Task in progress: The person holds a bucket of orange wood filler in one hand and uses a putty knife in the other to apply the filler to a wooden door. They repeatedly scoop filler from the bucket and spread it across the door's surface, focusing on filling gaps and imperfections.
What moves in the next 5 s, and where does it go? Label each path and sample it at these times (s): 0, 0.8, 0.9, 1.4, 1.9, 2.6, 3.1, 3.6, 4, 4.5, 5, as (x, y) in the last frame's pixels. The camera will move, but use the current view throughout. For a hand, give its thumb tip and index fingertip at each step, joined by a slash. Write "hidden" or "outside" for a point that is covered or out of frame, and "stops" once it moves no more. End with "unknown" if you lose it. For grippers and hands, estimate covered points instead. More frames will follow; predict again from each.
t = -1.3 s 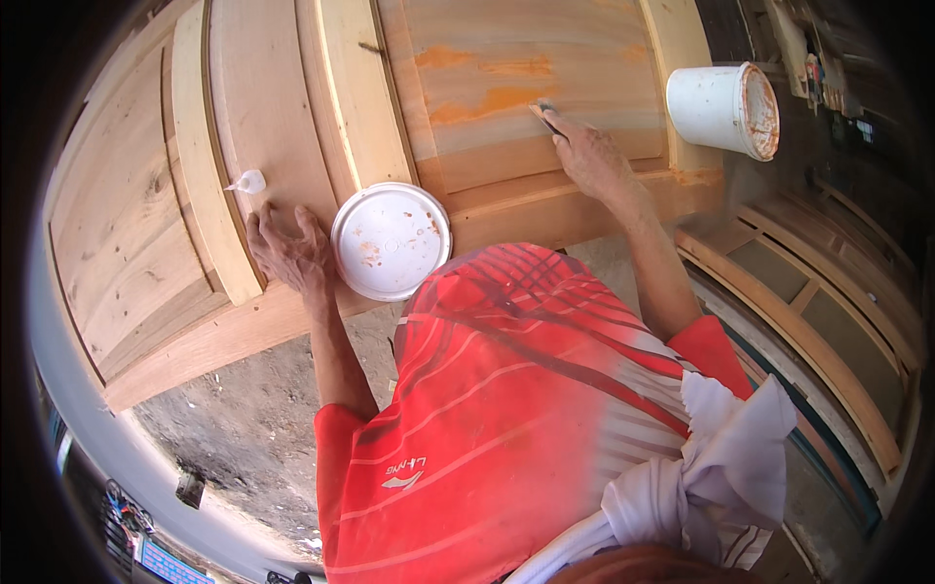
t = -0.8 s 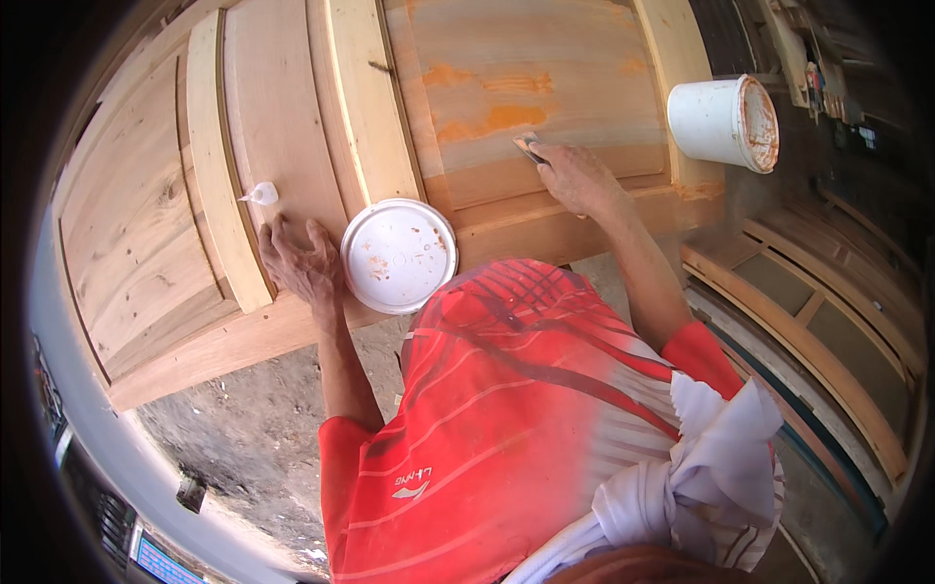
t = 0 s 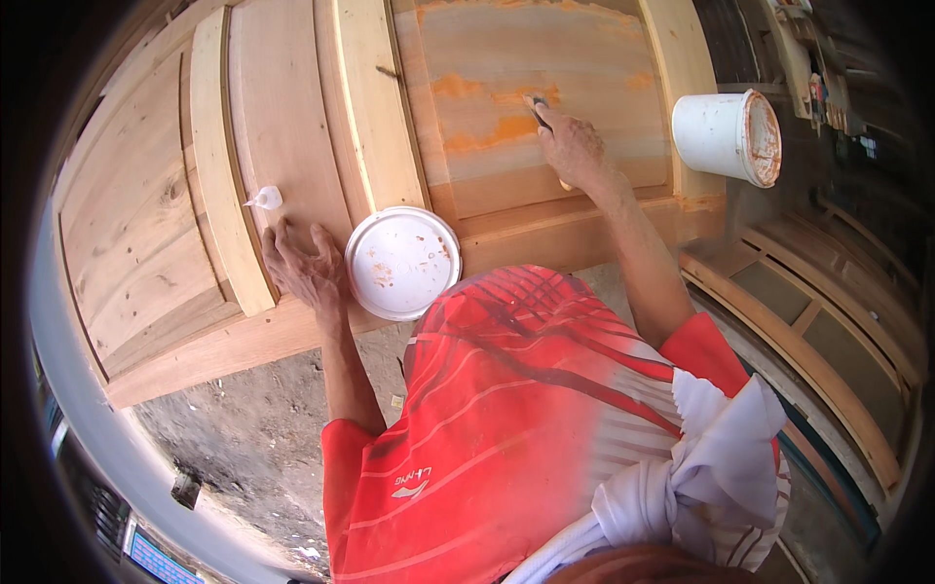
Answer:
putty knife with wooden handle: (546, 128) (557, 155) (557, 161) (599, 164) (636, 160) (529, 248) (520, 282) (551, 277) (591, 274) (511, 281) (487, 269)
round white bucket lid: (402, 264) (402, 264) (402, 264) (402, 264) (407, 272) (407, 287) (254, 282) (262, 296) stops
left hand: (315, 231)/(282, 221) (315, 227)/(283, 218) (314, 228)/(281, 220) (296, 234)/(266, 233) (351, 262)/(338, 262) (357, 278)/(346, 269) (233, 320)/(222, 325) (408, 286)/(368, 267) (481, 299)/(489, 265) (420, 299)/(419, 259) (427, 301)/(424, 260)
right hand: (544, 135)/(545, 117) (554, 155)/(549, 132) (555, 155)/(551, 132) (596, 147)/(585, 129) (636, 144)/(621, 127) (530, 244)/(520, 218) (522, 280)/(507, 252) (554, 276)/(542, 250) (592, 272)/(590, 247) (505, 289)/(510, 265) (482, 284)/(486, 257)

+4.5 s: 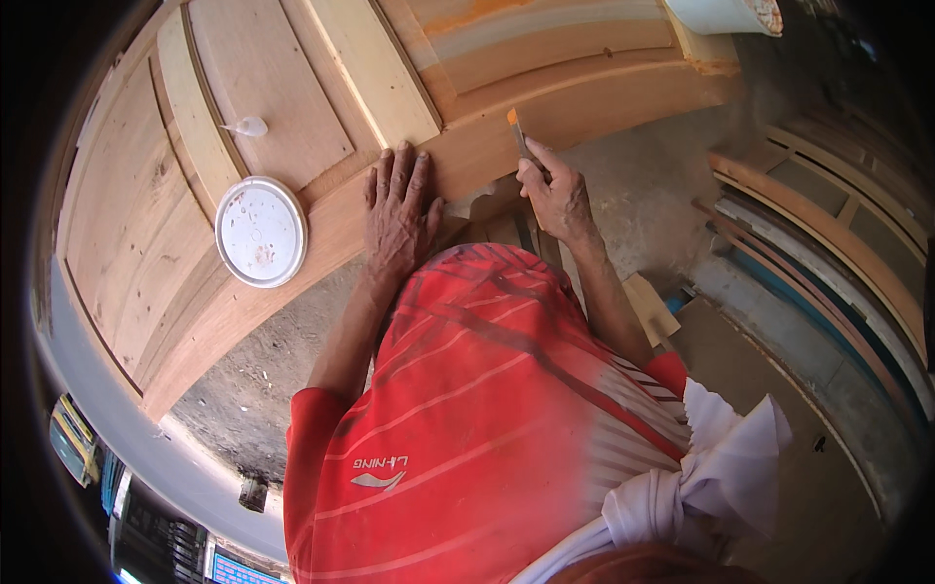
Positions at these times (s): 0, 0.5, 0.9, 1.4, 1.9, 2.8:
putty knife with wooden handle: (530, 158) (501, 150) (498, 147) (495, 133) (491, 107) (526, 135)
right hand: (525, 164)/(526, 142) (499, 166)/(496, 138) (496, 168)/(493, 140) (508, 149)/(495, 128) (516, 106)/(512, 104) (531, 149)/(520, 122)

